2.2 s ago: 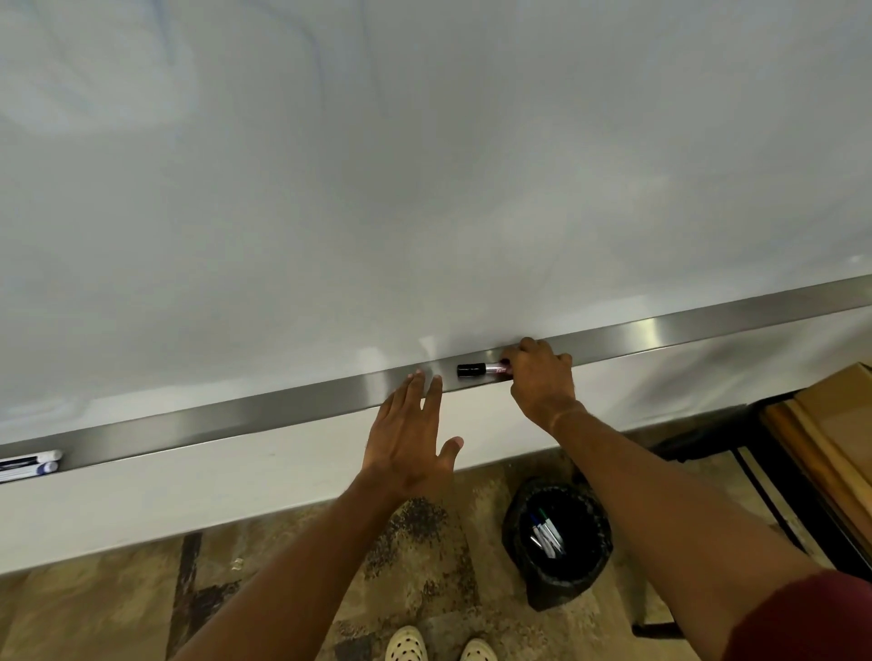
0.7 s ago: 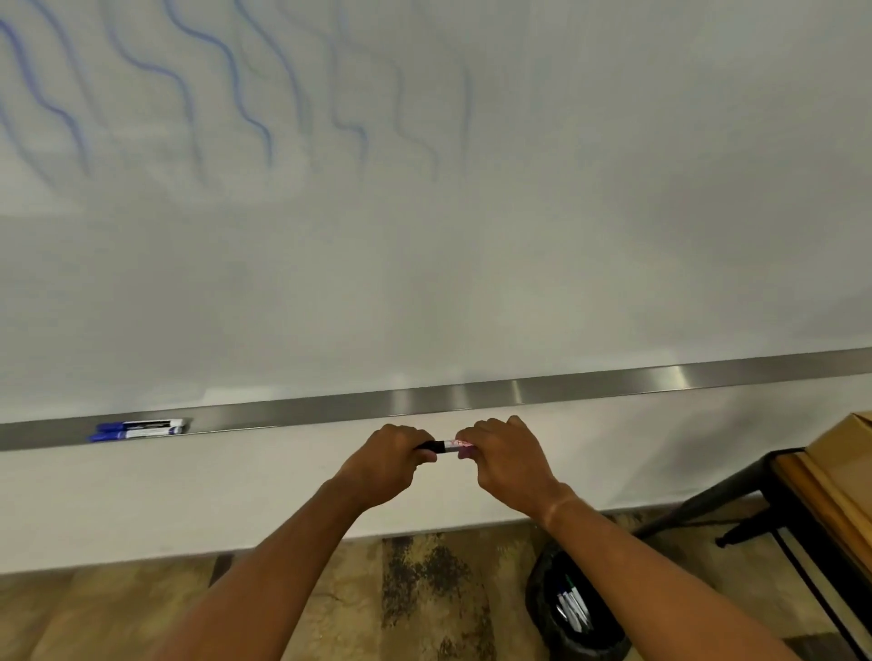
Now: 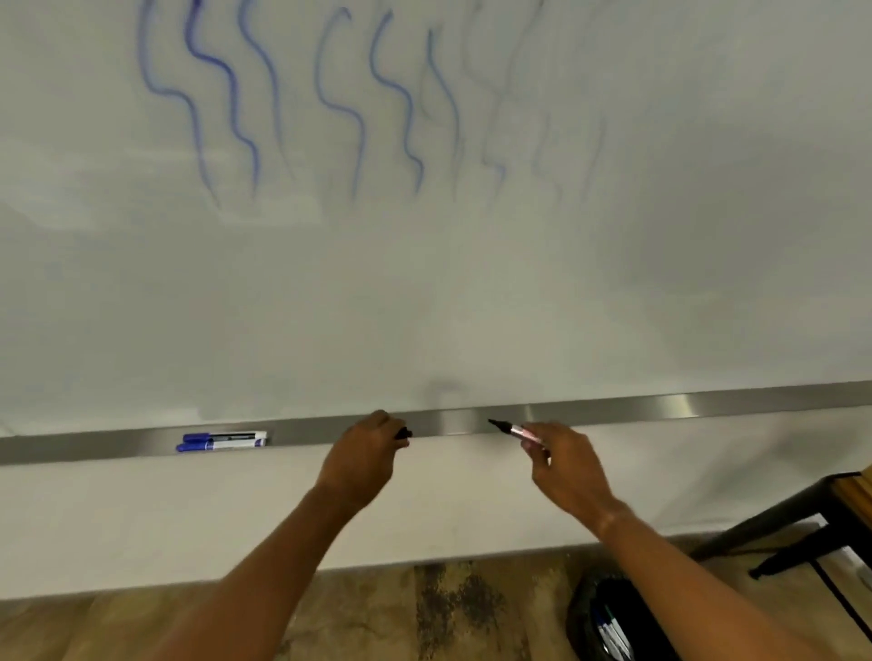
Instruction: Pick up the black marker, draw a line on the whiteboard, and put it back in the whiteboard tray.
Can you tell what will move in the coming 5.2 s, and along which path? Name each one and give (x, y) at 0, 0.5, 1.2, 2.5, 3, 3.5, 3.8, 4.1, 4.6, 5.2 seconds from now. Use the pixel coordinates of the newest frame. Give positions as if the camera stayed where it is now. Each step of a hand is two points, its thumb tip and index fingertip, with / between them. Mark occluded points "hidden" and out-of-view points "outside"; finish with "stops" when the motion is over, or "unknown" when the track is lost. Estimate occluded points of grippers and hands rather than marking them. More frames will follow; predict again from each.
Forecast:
black marker with red-and-white label: (522, 433) (526, 336) (582, 82) (527, 303) (489, 389) (470, 459) (462, 472) (463, 477) (457, 481) (414, 464)
black marker cap: (403, 433) (397, 337) (408, 260) (410, 334) (413, 407) (419, 463) (431, 477) (433, 480) (429, 483) (388, 464)
left hand: (398, 446)/(401, 438) (385, 361)/(388, 344) (398, 281)/(399, 264) (407, 354)/(409, 337) (413, 412)/(413, 396) (423, 467)/(427, 459) (430, 480)/(432, 469) (431, 484)/(435, 476) (424, 491)/(426, 480) (402, 502)/(366, 445)
right hand: (528, 443)/(518, 429) (512, 340)/(515, 333) (580, 81)/(577, 86) (516, 299)/(519, 296) (494, 396)/(489, 385) (481, 463)/(469, 450) (475, 477)/(464, 463) (477, 481)/(464, 465) (471, 486)/(459, 470) (427, 471)/(417, 455)

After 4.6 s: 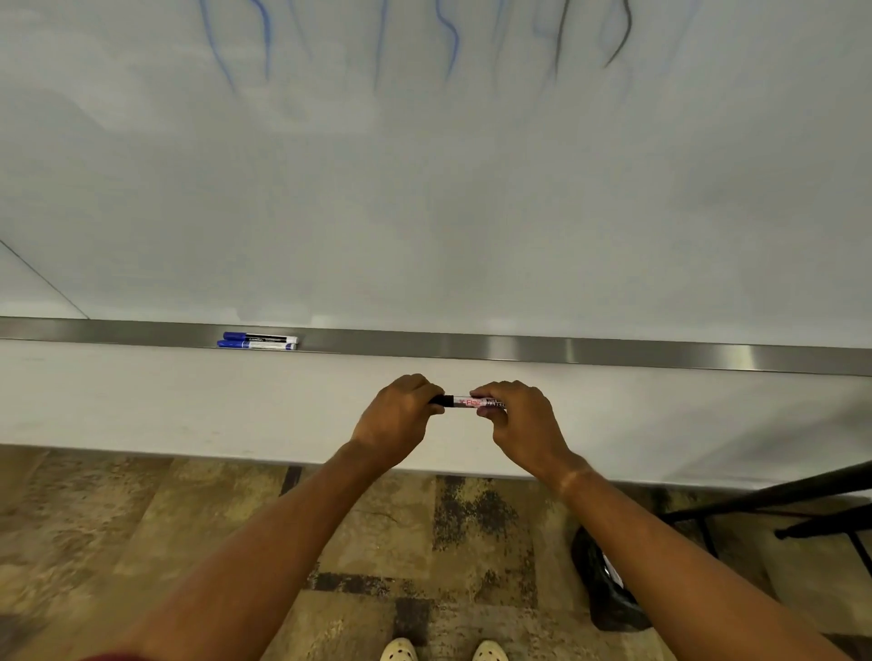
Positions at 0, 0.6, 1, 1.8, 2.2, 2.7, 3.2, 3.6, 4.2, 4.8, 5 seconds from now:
black marker with red-and-white label: (469, 402) (429, 381) (348, 357) (266, 323) (255, 328) (260, 329) stops
black marker cap: (441, 401) (404, 377) (321, 353) (241, 320) (232, 325) (238, 326) (241, 328) (240, 328) stops
left hand: (435, 407)/(439, 398) (410, 413)/(381, 357) (313, 389)/(282, 334) (222, 366)/(193, 320) (226, 367)/(200, 327) (232, 367)/(210, 332) stops
right hand: (483, 408)/(472, 392) (440, 389)/(432, 373) (360, 363)/(351, 351) (272, 324)/(265, 317) (258, 326)/(253, 327) (257, 333)/(259, 330) (265, 342)/(264, 331) (263, 341)/(264, 328) (293, 339)/(292, 325) (287, 341)/(289, 327) (294, 344)/(290, 329)

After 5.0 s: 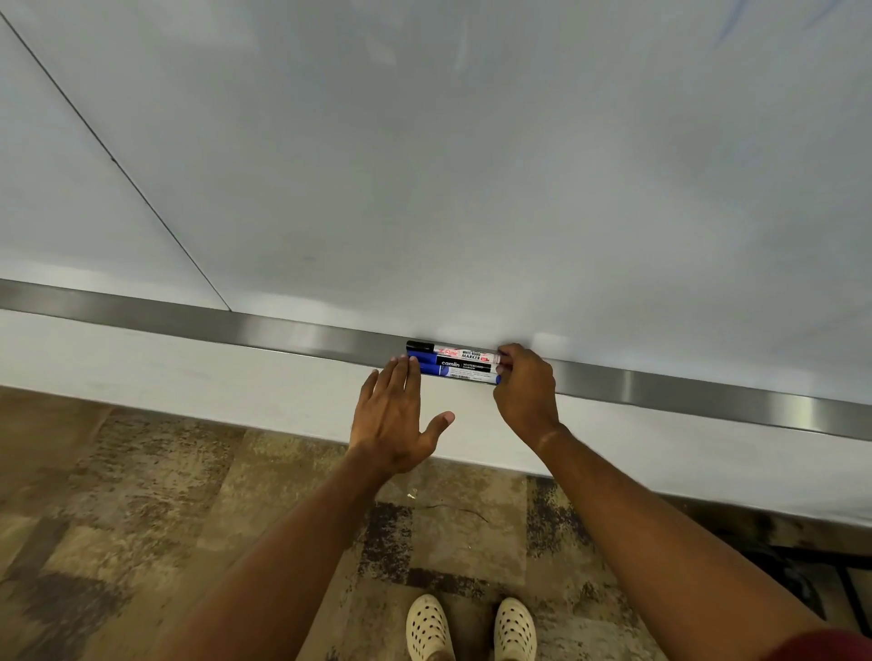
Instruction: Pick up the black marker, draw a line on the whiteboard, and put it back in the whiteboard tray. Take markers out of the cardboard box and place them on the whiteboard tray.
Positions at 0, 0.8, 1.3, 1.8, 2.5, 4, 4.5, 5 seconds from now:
left hand: (450, 407)/(410, 353) (559, 438)/(536, 355) (849, 586)/(850, 469) outside outside outside outside outside
right hand: (507, 378)/(499, 357) (576, 427)/(632, 375) outside outside outside outside outside outside

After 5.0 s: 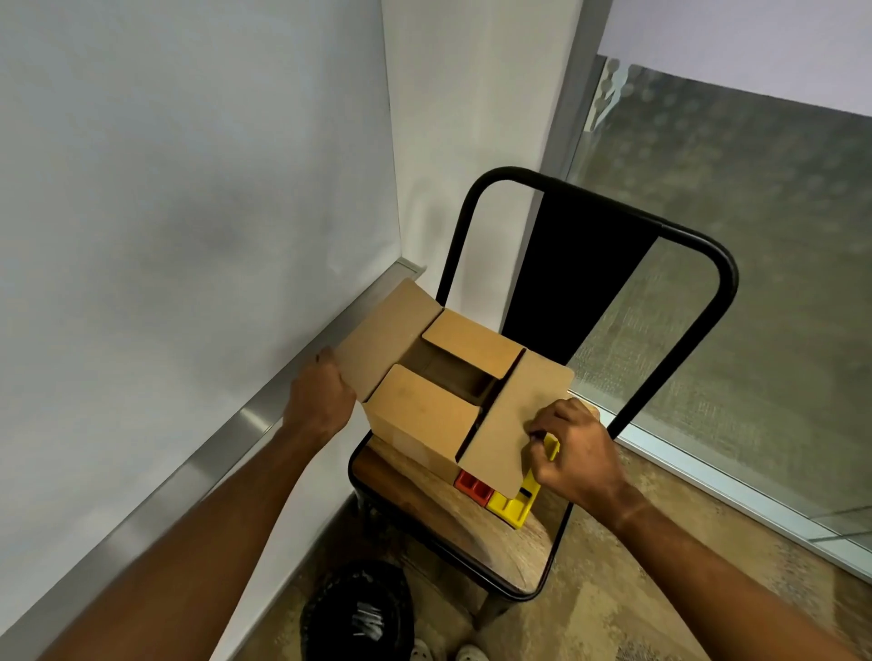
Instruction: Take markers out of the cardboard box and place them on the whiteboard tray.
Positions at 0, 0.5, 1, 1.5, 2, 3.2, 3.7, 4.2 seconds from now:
cardboard box: (444, 391) (444, 391) (453, 400) (459, 392) (456, 391) (460, 373) stops
left hand: (337, 373)/(333, 366) (377, 384)/(366, 331) (446, 402)/(451, 369) (428, 404)/(429, 392) (377, 488)/(390, 467) (448, 433)/(416, 346) (430, 433)/(396, 357) (419, 421)/(387, 352)
right hand: (537, 448)/(529, 436) (495, 394)/(491, 363) (445, 370)/(445, 354) (480, 312)/(469, 296) (503, 285)/(500, 274) (432, 418)/(432, 393) (423, 432)/(422, 395) (422, 416)/(422, 399)

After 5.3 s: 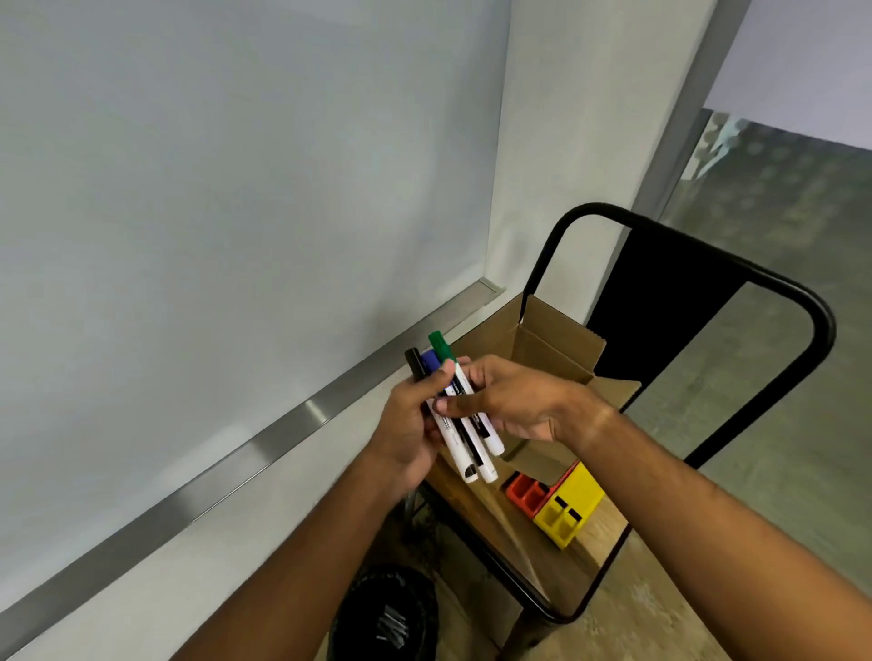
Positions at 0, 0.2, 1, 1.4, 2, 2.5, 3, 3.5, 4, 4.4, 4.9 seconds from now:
green-capped white marker: (466, 394) (458, 422) (332, 492) (166, 640) outside outside outside outside hidden outside outside
blue-capped white marker: (461, 417) (451, 447) (335, 513) outside outside outside outside outside hidden outside outside
black-capped white marker: (441, 416) (431, 448) (319, 520) outside outside outside outside outside hidden outside outside
left hand: (457, 365)/(472, 366) (451, 390)/(466, 388) (319, 461)/(340, 452) (147, 607)/(168, 584) outside outside outside unknown
right hand: (438, 411)/(429, 411) (427, 441)/(418, 432) (353, 491)/(347, 450) (205, 653)/(213, 509) outside unknown

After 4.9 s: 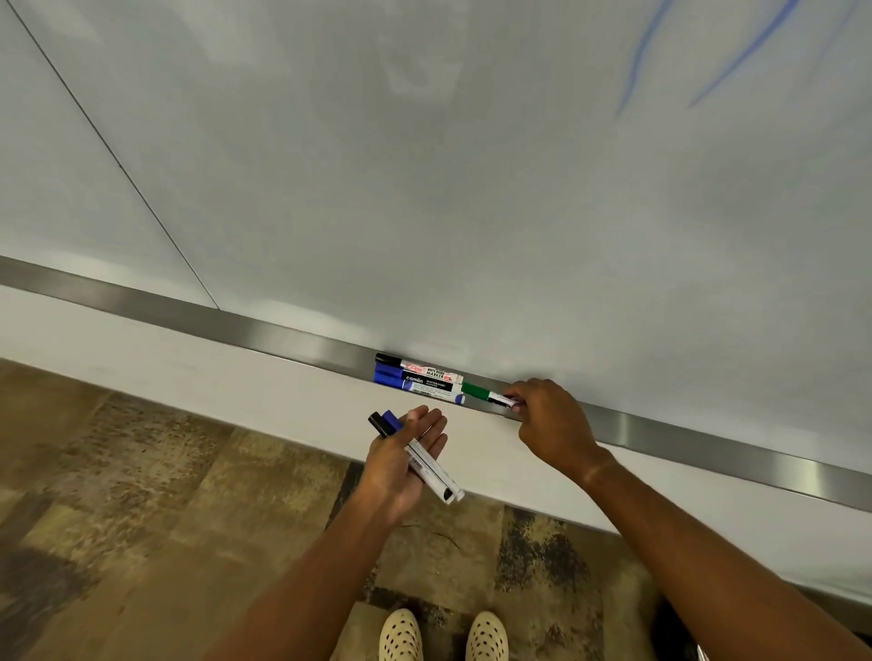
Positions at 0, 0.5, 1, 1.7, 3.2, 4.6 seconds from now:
blue-capped white marker: (424, 455) (428, 463) (435, 465) (454, 453) (510, 394) (509, 403)
black-capped white marker: (413, 458) (415, 466) (421, 468) (440, 455) (416, 464) (436, 445)
left hand: (422, 418)/(433, 414) (426, 424)/(434, 420) (434, 428)/(440, 420) (443, 411)/(460, 403) (418, 417)/(431, 415) (444, 404)/(453, 397)
right hand: (519, 408)/(504, 392) (521, 417)/(504, 408) (518, 416)/(496, 399) (457, 455)/(447, 446) (519, 403)/(518, 394) (441, 463)/(433, 453)

